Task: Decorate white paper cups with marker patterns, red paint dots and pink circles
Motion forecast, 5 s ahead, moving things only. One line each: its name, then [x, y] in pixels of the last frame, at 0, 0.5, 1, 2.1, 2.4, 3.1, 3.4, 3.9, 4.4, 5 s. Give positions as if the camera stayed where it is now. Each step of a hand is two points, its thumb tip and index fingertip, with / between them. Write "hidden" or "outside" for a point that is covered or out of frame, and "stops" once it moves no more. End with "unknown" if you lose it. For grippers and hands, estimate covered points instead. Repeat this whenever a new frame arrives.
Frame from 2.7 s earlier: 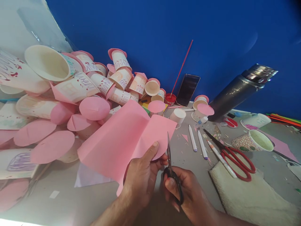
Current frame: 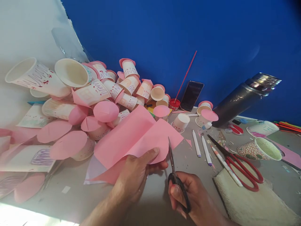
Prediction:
left hand: [162, 149]/[160, 150] [161, 149]/[160, 150] [158, 149]/[157, 149] [155, 151]/[156, 154] [153, 152]/[154, 155] [152, 152]/[154, 155] [151, 153]/[152, 159] [152, 154]/[152, 161] [151, 156]/[152, 162] [150, 158]/[152, 164]
right hand: [171, 185]/[173, 200] [170, 186]/[174, 202] [168, 186]/[175, 204] [165, 190]/[177, 201] [165, 190]/[180, 202] [164, 192]/[178, 203] [168, 191]/[180, 203] [166, 193]/[178, 202] [169, 193]/[180, 203] [167, 193]/[182, 203]

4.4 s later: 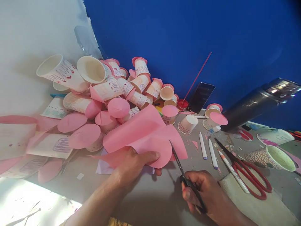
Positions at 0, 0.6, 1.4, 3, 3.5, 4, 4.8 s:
black-handled scissors: [184, 177] [184, 177] [187, 177] [191, 177] [192, 178] [192, 179] [191, 181]
pink paper circle: hidden hidden [159, 156] [159, 161] [159, 164] [159, 165] [157, 173]
left hand: [161, 153]/[161, 159] [160, 155]/[161, 161] [159, 157]/[161, 165] [159, 163]/[155, 172] [161, 168]/[162, 178] [159, 159]/[157, 162] [157, 156]/[155, 159]
right hand: [178, 190]/[186, 201] [176, 189]/[188, 200] [178, 195]/[196, 201] [187, 194]/[201, 199] [188, 196]/[205, 199] [186, 196]/[204, 201] [186, 201]/[199, 204]

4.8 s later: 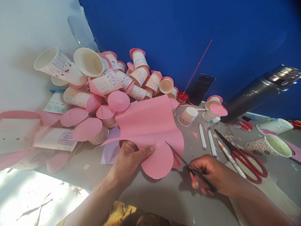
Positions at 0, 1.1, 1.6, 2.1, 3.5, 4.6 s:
black-handled scissors: [190, 168] [189, 171] [187, 174] [200, 174] [195, 165] [194, 169]
pink paper sheet: [148, 126] [151, 126] [152, 128] hidden [169, 117] [168, 123]
pink paper circle: [158, 161] [155, 167] [153, 171] hidden [162, 158] [159, 164]
left hand: [158, 146]/[155, 148] [155, 150]/[155, 149] [156, 155]/[153, 152] unknown
right hand: [186, 185]/[198, 188] [186, 190]/[198, 190] [187, 195]/[199, 195] [200, 201]/[206, 198] [192, 185]/[207, 184] [197, 186]/[205, 190]

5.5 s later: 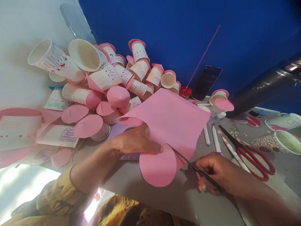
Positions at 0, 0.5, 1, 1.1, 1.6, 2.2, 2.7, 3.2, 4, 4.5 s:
black-handled scissors: [195, 168] [195, 158] [193, 160] [193, 161] [192, 160] [190, 161] [191, 163] stops
pink paper sheet: [177, 114] [181, 112] [184, 119] [184, 119] [185, 120] [186, 121] [189, 124] [188, 123] [187, 125] [187, 127]
pink paper circle: [163, 147] [164, 141] [161, 146] [161, 147] [161, 147] [160, 146] [159, 149] stops
right hand: [197, 184]/[209, 187] [190, 172]/[199, 176] [190, 174]/[198, 180] [190, 174]/[198, 181] [187, 176]/[196, 181] [186, 175]/[195, 182] [190, 176]/[192, 183] [185, 177]/[196, 182] [183, 179]/[193, 184] [183, 178]/[194, 184]

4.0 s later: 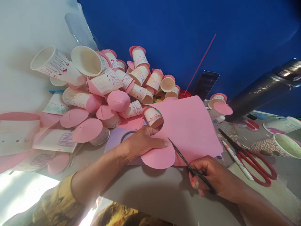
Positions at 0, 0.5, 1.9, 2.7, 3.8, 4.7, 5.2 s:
pink paper sheet: [187, 129] [188, 131] [186, 134] [187, 136] [188, 137] [188, 141] [189, 141]
pink paper circle: [159, 154] [158, 154] [157, 159] [158, 157] [157, 157] [156, 162] [157, 163]
left hand: [171, 145]/[168, 147] [171, 146]/[161, 149] [169, 150]/[165, 154] [169, 151]/[156, 155] [169, 151]/[158, 157] [168, 150]/[157, 155] [170, 149]/[154, 154]
right hand: [185, 185]/[195, 190] [185, 184]/[195, 190] [182, 189]/[195, 193] [182, 190]/[200, 193] [184, 188]/[197, 195] [185, 192]/[197, 196] [188, 191]/[195, 197]

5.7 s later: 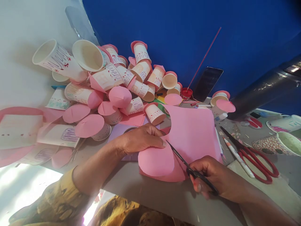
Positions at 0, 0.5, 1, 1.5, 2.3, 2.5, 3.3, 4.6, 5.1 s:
black-handled scissors: [190, 169] [191, 165] [190, 167] [189, 167] [189, 171] [189, 171] [190, 169] [203, 150] [221, 137]
pink paper sheet: [190, 138] [191, 137] [191, 140] [190, 140] [188, 145] stops
pink paper circle: [156, 159] [157, 151] [157, 153] [157, 153] [153, 161] [153, 162] [154, 155] [170, 152] [188, 144]
left hand: [169, 147]/[156, 152] [169, 140]/[160, 145] [167, 143]/[159, 147] [168, 144]/[158, 147] [165, 152]/[154, 152] [165, 152]/[152, 153] [168, 143]/[159, 147] [171, 138]/[163, 144] [168, 127]/[164, 130]
right hand: [186, 185]/[201, 191] [188, 182]/[202, 187] [188, 179]/[196, 188] [189, 179]/[199, 189] [187, 187]/[200, 192] [190, 190]/[202, 192] [186, 186]/[202, 187] [200, 162]/[191, 162] [201, 148]/[204, 143]

